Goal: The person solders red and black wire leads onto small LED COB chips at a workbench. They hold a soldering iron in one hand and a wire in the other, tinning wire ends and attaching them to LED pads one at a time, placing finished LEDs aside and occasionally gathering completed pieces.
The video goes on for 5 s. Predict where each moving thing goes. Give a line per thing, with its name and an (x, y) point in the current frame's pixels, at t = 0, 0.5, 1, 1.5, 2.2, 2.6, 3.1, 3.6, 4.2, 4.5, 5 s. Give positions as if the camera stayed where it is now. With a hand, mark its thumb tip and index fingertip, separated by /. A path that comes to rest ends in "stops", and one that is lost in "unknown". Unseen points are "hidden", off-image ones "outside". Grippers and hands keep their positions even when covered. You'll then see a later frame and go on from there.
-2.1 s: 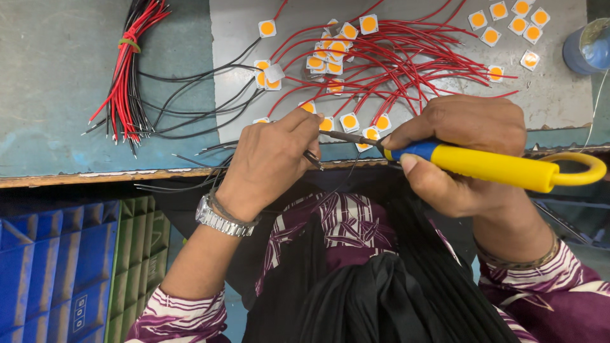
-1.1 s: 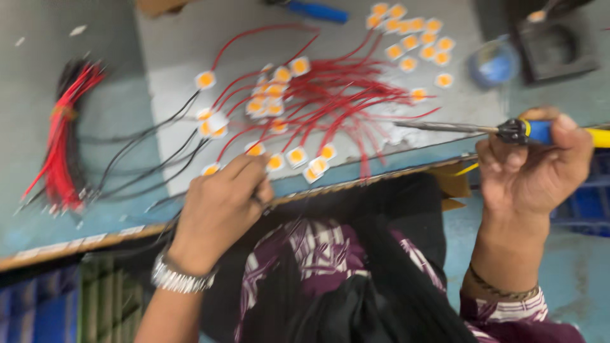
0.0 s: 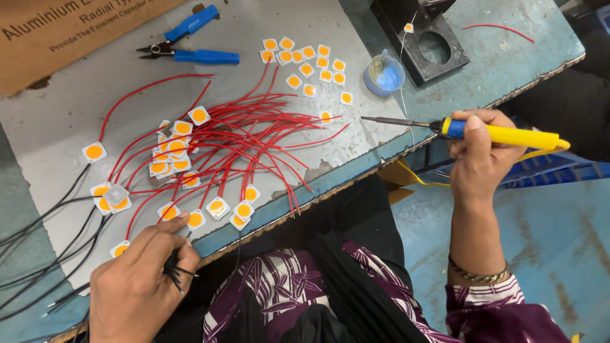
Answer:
yellow and blue soldering iron: (467, 130) (461, 118) (464, 109) (469, 109) (440, 109) (374, 130) (332, 166) (308, 161) (303, 165) (321, 151) (239, 167)
small bunch of black wires: (173, 270) (175, 268) (178, 268) (181, 266) (190, 251) (200, 239) (203, 240) (208, 240) (207, 243) (203, 243) (134, 236)
square LED chip with red lead: (195, 220) (195, 220) (195, 220) (195, 220) (195, 220) (195, 220) (195, 220) (195, 220) (195, 220) (195, 220) (177, 202)
left hand: (182, 241)/(176, 245) (185, 240)/(178, 243) (187, 238)/(180, 244) (188, 238)/(180, 244) (192, 234)/(190, 219) (199, 231)/(190, 216) (203, 232)/(196, 208) (205, 230)/(195, 206) (205, 230)/(196, 209) (203, 227)/(194, 218) (154, 227)/(163, 220)
right hand: (477, 117)/(461, 121) (469, 104)/(455, 110) (472, 99)/(456, 105) (482, 101)/(464, 107) (464, 123)/(438, 115) (393, 133)/(380, 127) (308, 177)/(310, 163) (281, 173)/(287, 160) (274, 177)/(279, 160) (300, 161)/(302, 143) (239, 206)/(220, 181)

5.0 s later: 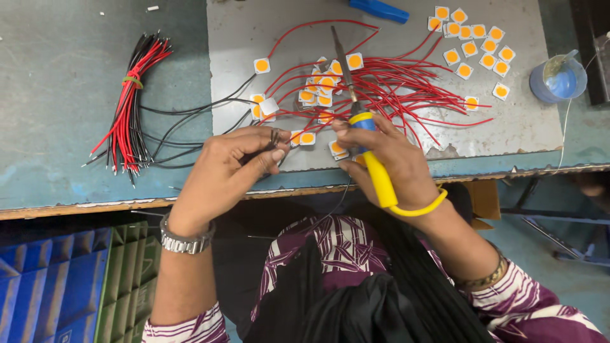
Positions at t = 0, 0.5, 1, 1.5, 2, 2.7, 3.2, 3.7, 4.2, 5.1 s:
yellow and blue soldering iron: (364, 129) (353, 124) (341, 120) (347, 120) (352, 113) (350, 131) (384, 136) (494, 160) (446, 168) (439, 146)
small bunch of black wires: (259, 154) (282, 178) (287, 179) (290, 184) (292, 183) (301, 194) (308, 197) (312, 196) stops
square LED chip with red lead: (337, 148) (329, 149) (327, 147) (327, 148) (329, 144) (323, 151) stops
left hand: (277, 153)/(282, 151) (294, 168)/(300, 150) (306, 170)/(301, 160) (309, 169)/(305, 164) (307, 172)/(303, 167) (309, 172)/(305, 170) (310, 176)/(304, 174) (310, 172)/(301, 180) (313, 174)/(305, 176) (310, 170)/(309, 164)
right hand: (346, 164)/(346, 135) (324, 167)/(334, 133) (327, 163)/(326, 127) (335, 163)/(329, 126) (332, 153)/(335, 112) (332, 158)/(334, 129) (363, 157)/(370, 130) (484, 165)/(484, 150) (421, 170)/(422, 151) (413, 145)/(412, 137)

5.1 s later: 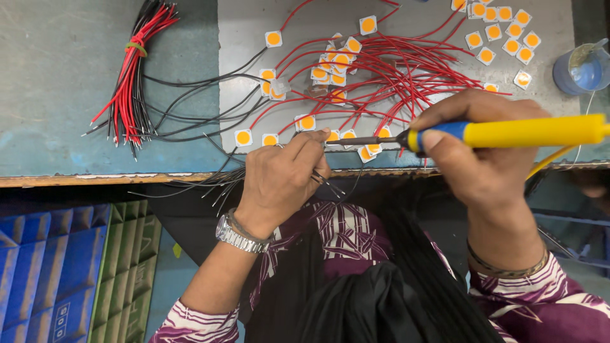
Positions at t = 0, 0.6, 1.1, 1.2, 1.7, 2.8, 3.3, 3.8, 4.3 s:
yellow and blue soldering iron: (457, 135) (452, 130) (461, 132) (457, 133) (449, 134) (425, 92) (378, 98) (392, 92) (380, 100)
small bunch of black wires: (319, 178) (318, 178) (317, 178) (317, 178) (317, 177) (302, 156) (259, 144) (300, 159) (304, 160)
square LED chip with red lead: (332, 136) (331, 138) (331, 139) (332, 138) (332, 138) (328, 125) stops
left hand: (318, 155)/(317, 149) (320, 161)/(314, 158) (320, 161)/(313, 159) (320, 160)/(313, 158) (320, 158)/(312, 157) (316, 147)/(310, 137) (270, 126)/(273, 116) (315, 143)/(309, 129) (321, 152)/(316, 144)
right hand: (431, 133)/(429, 125) (422, 132)/(419, 121) (432, 131)/(430, 119) (427, 132)/(427, 121) (419, 132)/(419, 124) (410, 117)/(408, 95) (369, 129)/(360, 102) (379, 130)/(378, 93) (368, 140)/(363, 102)

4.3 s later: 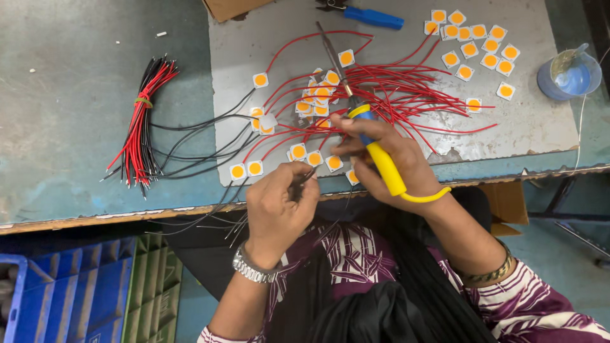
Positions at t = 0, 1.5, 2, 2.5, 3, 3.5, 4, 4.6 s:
yellow and blue soldering iron: (364, 122) (526, 175) (465, 171) (452, 166) (465, 160) (450, 164) (503, 158) outside
small bunch of black wires: (296, 186) (328, 201) (330, 200) (331, 199) (330, 199) (329, 199) (329, 199) (301, 212)
left hand: (312, 176)/(306, 170) (327, 190)/(326, 174) (328, 188)/(327, 172) (329, 192)/(326, 176) (328, 193)/(328, 178) (330, 197)/(329, 177) (330, 189)/(330, 168) (308, 190)/(303, 192)
right hand: (359, 161)/(347, 126) (528, 176)/(514, 162) (439, 170)/(445, 159) (421, 161)/(428, 151) (435, 157)/(441, 149) (419, 161)/(422, 152) (480, 157)/(482, 148) outside

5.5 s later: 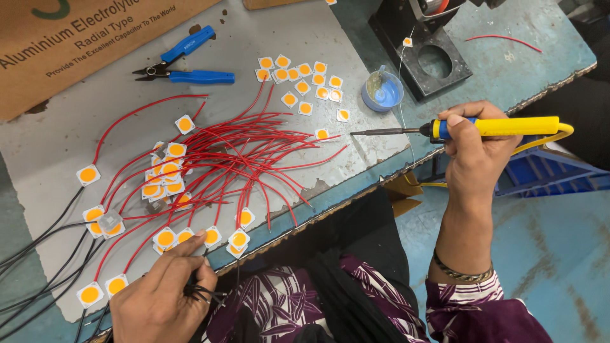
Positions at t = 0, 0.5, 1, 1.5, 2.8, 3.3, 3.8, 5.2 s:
yellow and blue soldering iron: (462, 129) (463, 126) (432, 173) (327, 195) (322, 200) (329, 192) (270, 186) (262, 176)
small bunch of black wires: (195, 289) (199, 286) (222, 271) (227, 265) (228, 262) (228, 263) (140, 258) (193, 261)
square LED chip with red lead: (211, 236) (214, 234) (221, 223) (224, 220) (222, 221) (221, 220) (188, 226) (168, 221)
square LED chip with red lead: (239, 239) (239, 239) (239, 239) (239, 239) (239, 239) (239, 239) (239, 239) (226, 223)
left hand: (200, 260)/(194, 266) (200, 260)/(197, 265) (218, 252)/(207, 253) (222, 252)/(213, 249) (222, 260)/(212, 248) (223, 258)/(211, 248) (162, 233)/(162, 222) (199, 242)/(190, 245)
right hand: (457, 117)/(450, 118) (459, 115)/(452, 116) (427, 173)/(418, 164) (302, 201)/(301, 189) (289, 209)/(291, 194) (301, 200)/(303, 184) (270, 227)/(254, 202) (249, 218)/(244, 188)

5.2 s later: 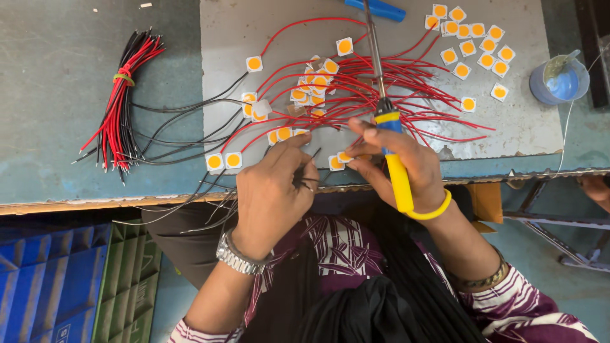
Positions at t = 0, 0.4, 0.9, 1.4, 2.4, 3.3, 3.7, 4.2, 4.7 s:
yellow and blue soldering iron: (389, 129) (375, 106) (360, 126) (362, 125) (457, 175) (467, 165) (446, 166) (451, 156) (435, 165)
small bunch of black wires: (301, 178) (309, 200) (293, 188) (306, 195) (313, 189) (317, 187) stops
square LED chip with red lead: (346, 156) (333, 141) (326, 157) (326, 159) (329, 155) stops
left hand: (311, 165)/(304, 164) (322, 190)/(320, 188) (307, 173)/(301, 170) (312, 187)/(311, 172) (314, 178)/(314, 161) (319, 183)/(319, 157) stops
right hand: (354, 163)/(373, 132) (340, 148)/(355, 106) (333, 167)/(340, 132) (334, 166)/(342, 131) (433, 172)/(438, 160) (441, 160)/(445, 153) (418, 162)/(426, 148) (417, 151)/(424, 139) (404, 161)/(408, 149)

